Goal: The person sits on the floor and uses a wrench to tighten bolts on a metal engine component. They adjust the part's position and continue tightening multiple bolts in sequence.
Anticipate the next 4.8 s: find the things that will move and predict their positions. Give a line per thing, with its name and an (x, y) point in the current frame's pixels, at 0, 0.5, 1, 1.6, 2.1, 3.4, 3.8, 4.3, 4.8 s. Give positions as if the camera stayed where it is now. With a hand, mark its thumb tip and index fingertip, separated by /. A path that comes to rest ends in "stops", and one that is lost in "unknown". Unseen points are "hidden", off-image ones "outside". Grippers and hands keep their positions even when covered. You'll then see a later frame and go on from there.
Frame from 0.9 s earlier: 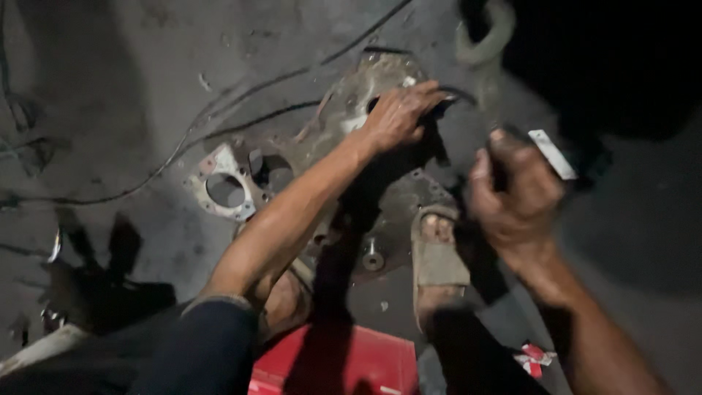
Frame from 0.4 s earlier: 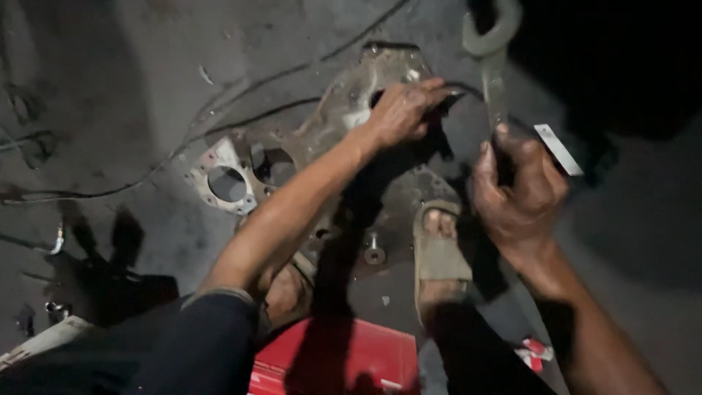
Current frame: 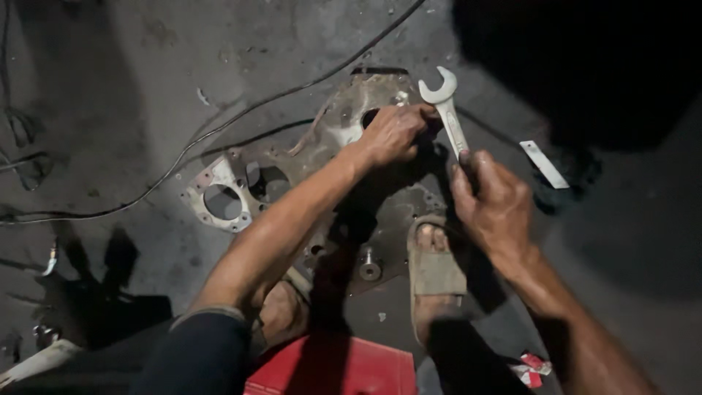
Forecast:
silver open-end wrench: (456, 140) (458, 139) (460, 141) (460, 132) (494, 130) (490, 112) (467, 125) (462, 128) (463, 132)
small dark metal bracket plate: (386, 101) (383, 101) (386, 101) (386, 103) (405, 100) (417, 131) (415, 134) (414, 138) (415, 139)
left hand: (412, 140)/(421, 127) (412, 146)/(420, 129) (413, 142)/(429, 126) (411, 156)/(428, 126) (425, 107)/(410, 99) (412, 125)/(430, 99) (415, 122)/(418, 106) (411, 128)/(416, 114) (415, 131)/(425, 113)
right hand: (464, 163)/(471, 161) (464, 167)/(477, 159) (466, 168)/(478, 160) (466, 158)/(478, 148) (490, 154)/(507, 155) (474, 153)/(482, 136) (475, 154)/(479, 139) (471, 158)/(477, 138) (467, 165)/(477, 149)

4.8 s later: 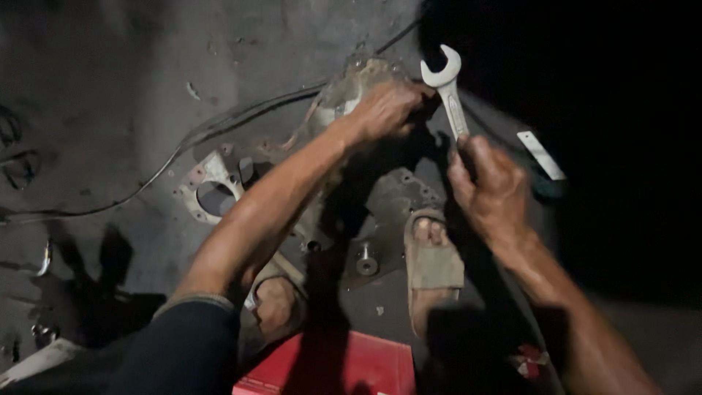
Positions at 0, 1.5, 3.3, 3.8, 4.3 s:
silver open-end wrench: (458, 124) (493, 113) (437, 68) hidden hidden
small dark metal bracket plate: (410, 132) (411, 121) (412, 95) hidden hidden
left hand: (410, 123)/(420, 105) (425, 105)/(403, 101) (400, 100)/(403, 84) (191, 144)/(180, 126) (223, 162)/(214, 142)
right hand: (462, 158)/(473, 141) (489, 143)/(502, 140) (426, 112)/(429, 92) (98, 138)/(79, 85) (103, 161)/(58, 98)

